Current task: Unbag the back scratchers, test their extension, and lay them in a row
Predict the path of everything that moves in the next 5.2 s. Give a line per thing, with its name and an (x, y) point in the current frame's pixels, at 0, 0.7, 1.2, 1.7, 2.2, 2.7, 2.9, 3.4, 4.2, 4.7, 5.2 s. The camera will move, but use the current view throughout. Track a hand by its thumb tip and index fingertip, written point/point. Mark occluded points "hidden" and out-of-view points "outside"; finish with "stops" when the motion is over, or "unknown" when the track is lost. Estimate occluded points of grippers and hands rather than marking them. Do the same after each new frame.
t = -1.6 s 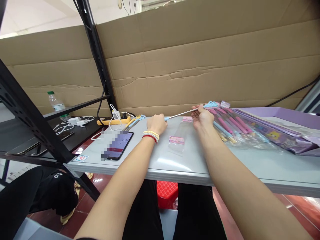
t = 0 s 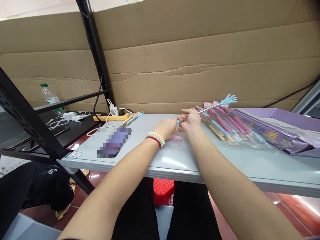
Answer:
blue telescopic back scratcher: (206, 109) (202, 109) (203, 109) (206, 112) (205, 103) (206, 108) (207, 109) (212, 103) (217, 112) (218, 104) (203, 101)
blue handle grip: (178, 122) (175, 124) (176, 123) (177, 123) (175, 119) (176, 122) (175, 123) (175, 119) (170, 122) (151, 113) hidden
left hand: (183, 128)/(175, 123) (184, 130)/(175, 130) (185, 127)/(175, 131) (185, 126)/(172, 130) (185, 129)/(175, 122) (184, 127)/(174, 128) (184, 127)/(172, 131) (186, 128)/(173, 123) (182, 126)/(167, 129) (150, 115)/(149, 116) (146, 123)/(145, 120)
right hand: (181, 110)/(191, 115) (178, 113)/(190, 116) (179, 110)/(189, 115) (183, 113)/(192, 116) (180, 109)/(189, 115) (177, 111)/(190, 116) (179, 111)/(190, 116) (183, 107)/(188, 112) (198, 106)/(193, 113) (204, 105)/(202, 112) (184, 107)/(185, 114)

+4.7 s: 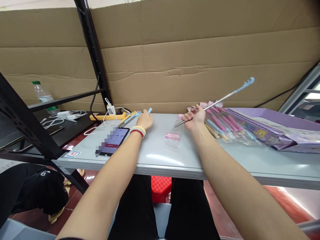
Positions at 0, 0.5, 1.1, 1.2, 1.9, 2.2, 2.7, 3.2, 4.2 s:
blue telescopic back scratcher: (214, 104) (200, 100) (199, 100) (199, 100) (196, 105) (196, 107) (196, 108) (194, 110) (176, 118)
left hand: (149, 114)/(148, 115) (144, 122)/(144, 120) (151, 121)/(143, 121) (150, 121)/(142, 121) (149, 122)/(141, 121) (149, 122)/(141, 121) (149, 122)/(141, 121) (156, 111)/(155, 116) (156, 114)/(151, 123)
right hand: (201, 104)/(199, 111) (182, 106)/(183, 113) (180, 107)/(182, 113) (181, 107)/(182, 113) (191, 103)/(181, 112) (191, 104)/(181, 112) (185, 104)/(178, 113) (172, 111)/(175, 115) (194, 107)/(187, 114)

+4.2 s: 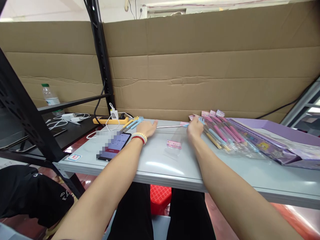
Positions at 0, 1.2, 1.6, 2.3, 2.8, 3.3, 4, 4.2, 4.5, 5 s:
blue telescopic back scratcher: (178, 126) (139, 122) (139, 123) (139, 123) (139, 124) (138, 123) stops
left hand: (158, 121)/(152, 129) (138, 126)/(136, 125) (137, 126)/(137, 125) unknown
right hand: (196, 116)/(188, 122) (178, 117)/(178, 121) (174, 118)/(173, 123) (173, 119)/(171, 124) (173, 119)/(172, 123) (173, 119)/(171, 124) (176, 117)/(173, 129) stops

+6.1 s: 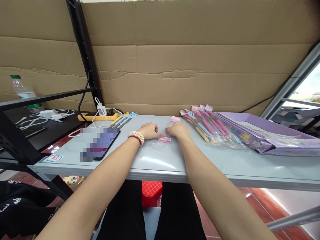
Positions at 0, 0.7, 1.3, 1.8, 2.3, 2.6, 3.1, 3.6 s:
clear plastic sleeve: (165, 136) (161, 143) (145, 168) (139, 164) (139, 163) (137, 165) (150, 150) (148, 166)
pink label card: (175, 119) (173, 124) (156, 123) (158, 124) (157, 124) (167, 116) (165, 137) (165, 138)
left hand: (164, 137)/(157, 134) (162, 143)/(159, 132) (160, 121)/(155, 126) (159, 127)/(155, 116) (159, 127)/(159, 114) (157, 130)/(159, 118) (147, 120)/(146, 116) (158, 125)/(156, 122)
right hand: (167, 130)/(172, 129) (175, 125)/(180, 118) (157, 126)/(158, 120) (162, 119)/(164, 119) (161, 122)/(161, 123) (168, 114)/(169, 117) (164, 135)/(168, 134) (166, 128)/(165, 125)

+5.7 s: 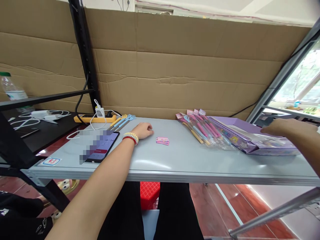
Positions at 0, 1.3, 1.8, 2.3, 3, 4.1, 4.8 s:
blue telescopic back scratcher: (195, 128) (195, 128) (195, 128) (198, 125) (165, 119) (155, 116) (156, 116)
clear plastic sleeve: hidden hidden (197, 130) (196, 130) (150, 116) (144, 114) (143, 113)
left hand: (153, 133)/(152, 131) (155, 132)/(154, 133) (154, 131)/(153, 133) (153, 132)/(152, 133) (165, 117)/(164, 124) (150, 111)/(148, 114) (144, 109)/(143, 113)
right hand: (256, 125)/(267, 127) (164, 143)/(157, 137) (187, 124)/(195, 126) (186, 123)/(190, 124) (161, 127)/(161, 127) (177, 124)/(174, 122) (170, 120)/(172, 121)

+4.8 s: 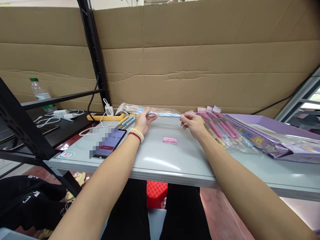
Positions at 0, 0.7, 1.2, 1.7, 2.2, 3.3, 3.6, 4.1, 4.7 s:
blue telescopic back scratcher: (158, 113) (177, 117) (183, 105) (186, 104) (189, 103) (187, 126) (187, 126) hidden hidden
clear plastic sleeve: (149, 111) (131, 111) (163, 134) (165, 165) (158, 168) (171, 159) (172, 161) (175, 177) (171, 161)
left hand: (151, 107)/(150, 110) (136, 111)/(130, 108) (168, 134)/(173, 131) (170, 117)/(170, 127) (170, 126)/(169, 122) (159, 124)/(160, 118) (158, 122)/(161, 117) (174, 129)/(178, 125) (180, 127)/(171, 122)
right hand: (178, 117)/(181, 119) (183, 121)/(183, 124) (179, 118)/(184, 121) (172, 126)/(183, 124) (172, 124)/(184, 123) (189, 130)/(192, 131) (186, 127)/(191, 128) (172, 120)/(171, 124) (181, 125)/(175, 117)

